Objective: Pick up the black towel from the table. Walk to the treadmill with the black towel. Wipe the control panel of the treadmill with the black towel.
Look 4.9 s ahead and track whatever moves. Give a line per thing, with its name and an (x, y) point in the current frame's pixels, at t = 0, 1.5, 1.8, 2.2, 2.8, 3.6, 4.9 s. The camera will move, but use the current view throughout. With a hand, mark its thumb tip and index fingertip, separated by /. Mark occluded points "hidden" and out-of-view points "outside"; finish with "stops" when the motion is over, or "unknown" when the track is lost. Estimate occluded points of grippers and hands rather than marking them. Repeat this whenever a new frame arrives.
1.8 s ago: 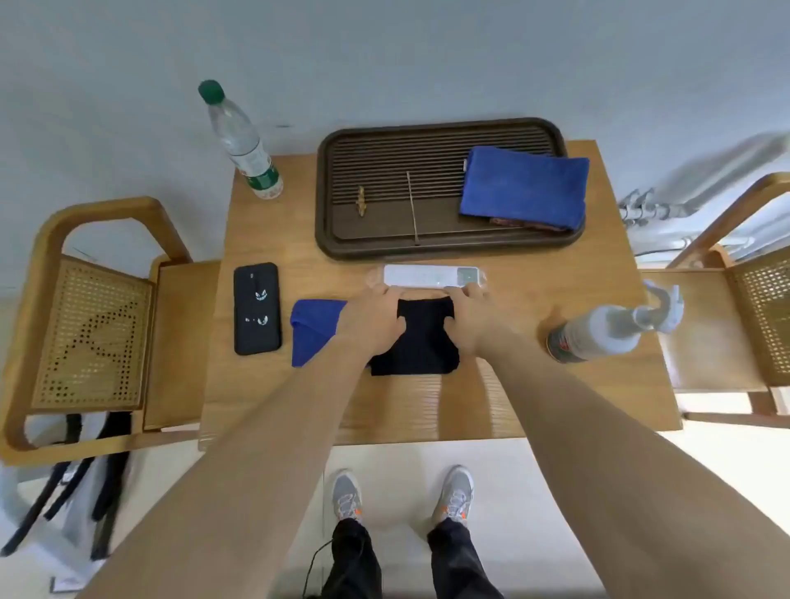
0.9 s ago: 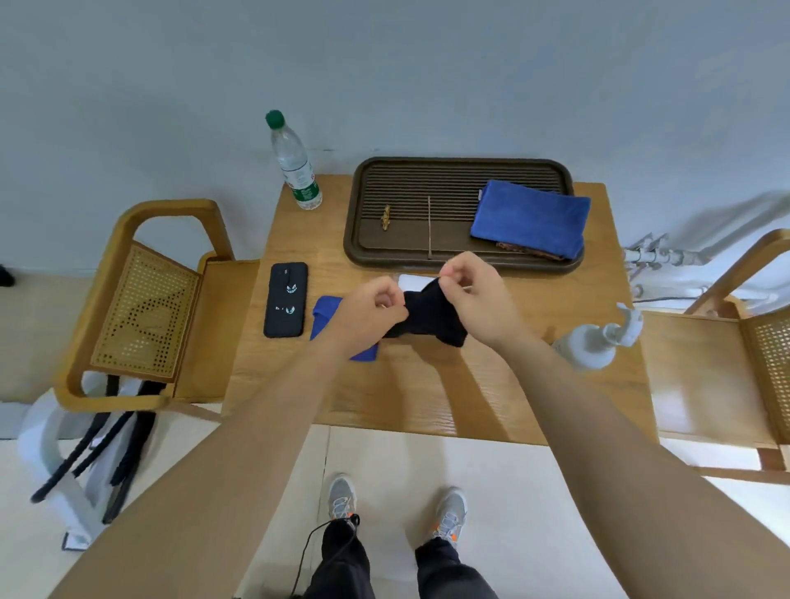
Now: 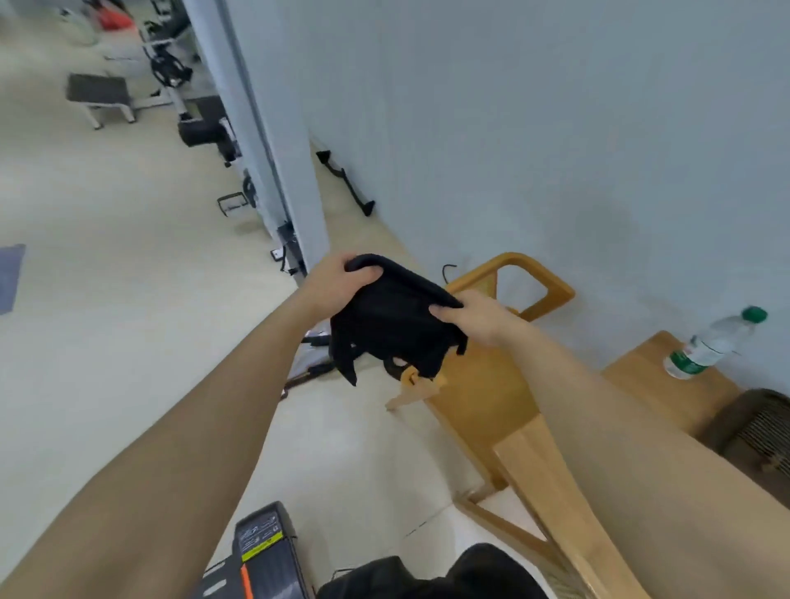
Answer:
black towel: (393, 316) outside outside hidden hidden hidden hidden
left hand: (381, 268)/(384, 273) outside outside unknown
right hand: (429, 308)/(432, 324) outside outside unknown

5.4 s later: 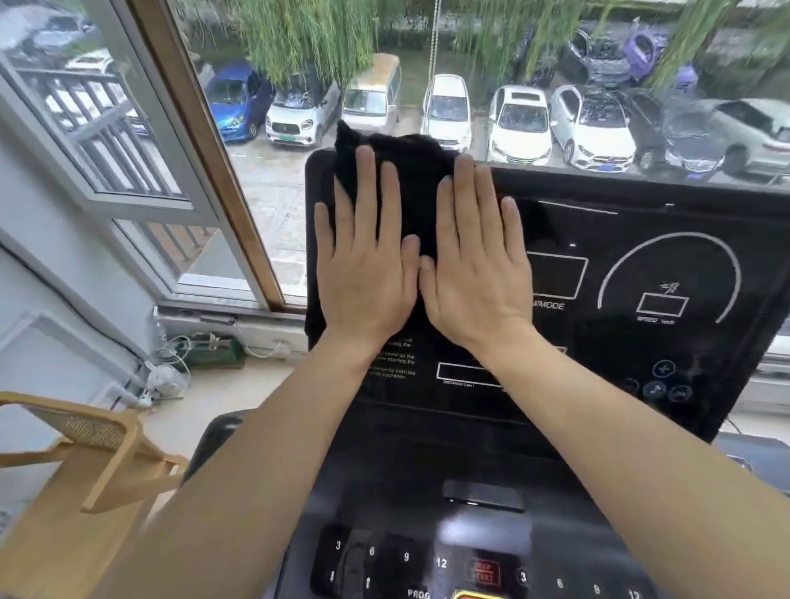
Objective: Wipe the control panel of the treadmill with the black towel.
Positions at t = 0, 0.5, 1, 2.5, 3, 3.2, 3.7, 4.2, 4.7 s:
black towel: (417, 216) (405, 222) (389, 345) (601, 373) (612, 313) (686, 211) (623, 367) (728, 324) (734, 231)
left hand: (408, 231)/(380, 167) (400, 239)/(370, 179) (385, 359)/(360, 310) (580, 392)/(595, 332) (598, 316)/(595, 251) (669, 231)/(671, 150) (606, 382)/(639, 331) (701, 343)/(735, 281) (701, 258)/(716, 180)
right hand: (433, 247)/(457, 176) (423, 256)/(440, 181) (403, 369)/(409, 315) (587, 398)/(640, 352) (575, 365)/(635, 321) (658, 268)/(718, 208) (589, 404)/(634, 356) (676, 365)/(734, 328) (694, 279)/(755, 222)

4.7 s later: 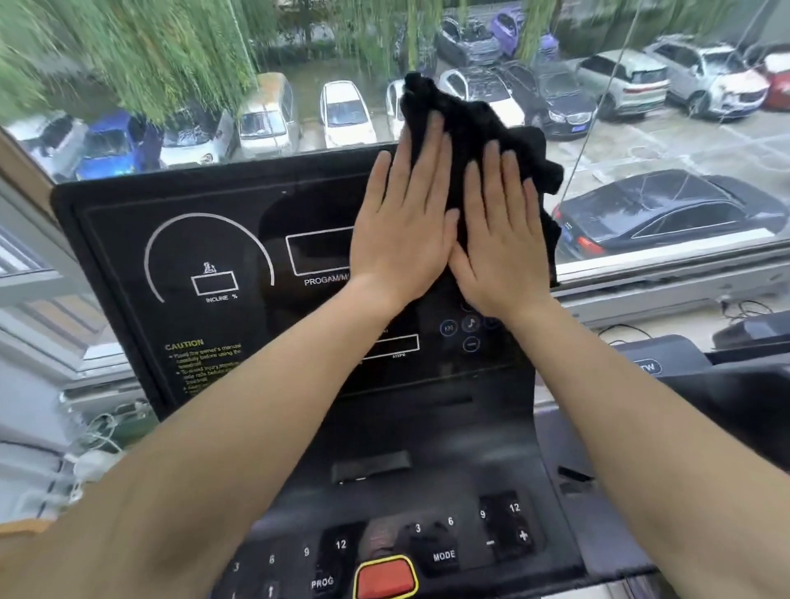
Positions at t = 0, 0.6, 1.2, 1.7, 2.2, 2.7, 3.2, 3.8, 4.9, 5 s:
black towel: (464, 173) (315, 213) (288, 189) (414, 258) (193, 337) (465, 317) (221, 392) (386, 428) (398, 432) (429, 425)
left hand: (446, 202)/(429, 134) (300, 255)/(271, 195) (287, 228)/(234, 173) (396, 289)/(382, 234) (197, 358)/(155, 318) (444, 348)/(441, 295) (228, 418)/(201, 376) (357, 443)/(364, 422) (363, 434)/(372, 420) (396, 427)/(405, 416)
right hand: (455, 221)/(482, 161) (317, 240)/(340, 172) (302, 229)/(299, 164) (413, 289)/(444, 233) (207, 358)/(188, 302) (455, 349)/(482, 300) (243, 419)/(225, 365) (440, 447)/(416, 408) (438, 423)/(417, 406) (469, 418)/(448, 401)

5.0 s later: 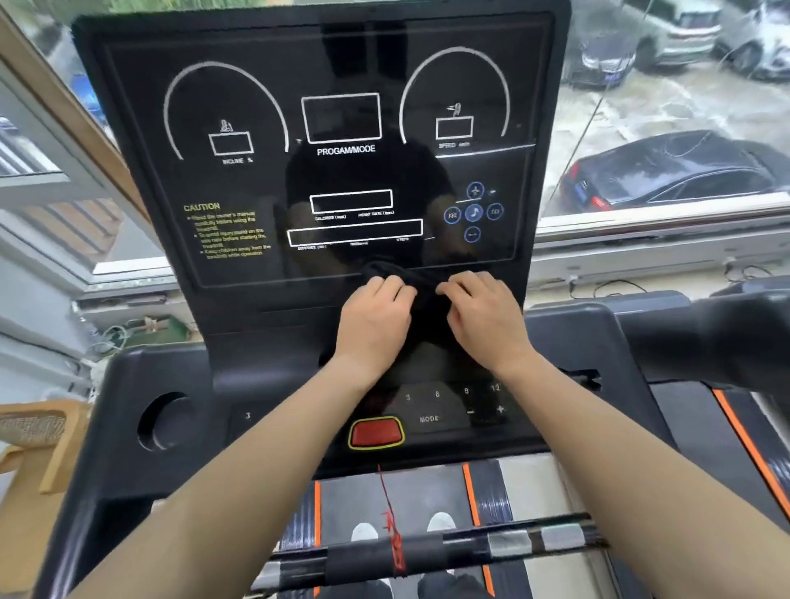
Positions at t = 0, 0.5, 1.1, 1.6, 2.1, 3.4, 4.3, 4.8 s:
black towel: (426, 309) (464, 255) (490, 353) (460, 386) (463, 400) (366, 400) (288, 423) (371, 400)
left hand: (396, 308)/(405, 299) (437, 238)/(448, 231) (464, 371)/(474, 363) (442, 388)/(446, 361) (469, 415)/(464, 374) (368, 428)/(366, 384) (294, 448)/(285, 409) (372, 420)/(364, 379)
right hand: (463, 306)/(445, 290) (492, 232)/(485, 219) (502, 375)/(500, 347) (472, 400)/(480, 367) (472, 419)/(485, 382) (373, 432)/(391, 390) (301, 453)/(315, 403) (381, 430)/(395, 379)

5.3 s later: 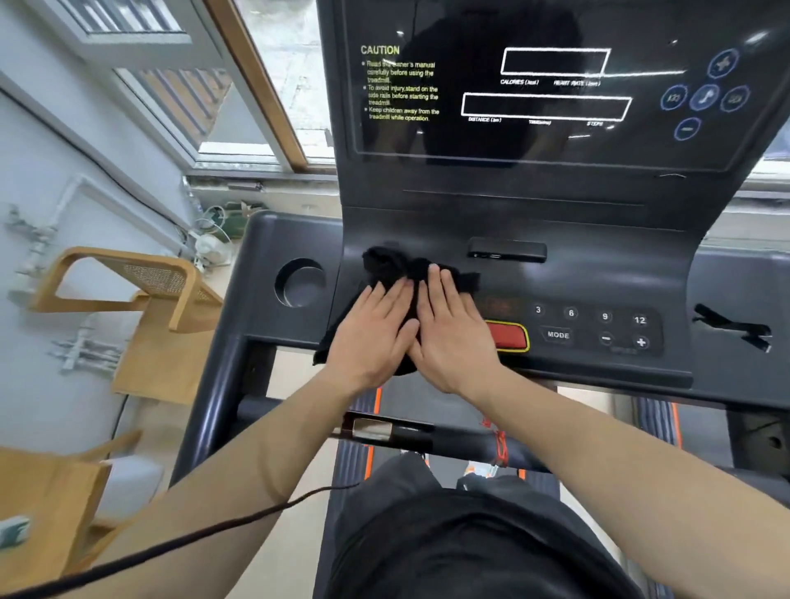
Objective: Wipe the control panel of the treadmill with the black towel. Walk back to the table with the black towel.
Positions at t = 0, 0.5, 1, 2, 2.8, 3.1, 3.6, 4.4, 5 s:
black towel: (410, 303) (542, 315) (555, 338) (550, 358) (431, 415) (339, 481) outside outside hidden
left hand: (414, 320)/(408, 286) (545, 323)/(530, 282) (554, 371)/(550, 329) (525, 377)/(544, 347) (396, 359)/(424, 382) (272, 466)/(270, 416) outside outside unknown
right hand: (412, 326)/(427, 280) (548, 342)/(568, 302) (554, 375)/(574, 338) (557, 391)/(582, 349) (441, 421)/(445, 387) (337, 458)/(333, 460) outside outside outside

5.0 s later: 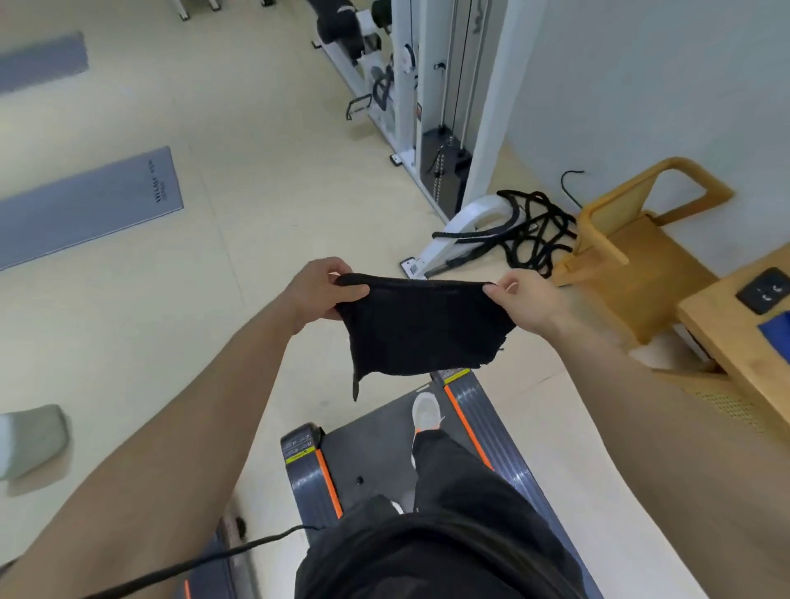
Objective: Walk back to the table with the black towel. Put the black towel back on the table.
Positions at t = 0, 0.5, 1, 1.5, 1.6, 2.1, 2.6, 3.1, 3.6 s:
black towel: (423, 325) (401, 184) (402, 180) (486, 161) (526, 167) (631, 211) (763, 274) outside outside
left hand: (365, 288)/(355, 286) (381, 170)/(383, 176) (404, 165)/(407, 175) (497, 148)/(508, 153) (526, 151)/(536, 158) (657, 185)/(660, 197) outside outside outside
right hand: (486, 286)/(498, 299) (423, 186)/(420, 185) (408, 172)/(409, 169) (513, 149)/(505, 158) (544, 170)/(542, 176) (656, 235)/(660, 238) (768, 305)/(772, 299) outside outside

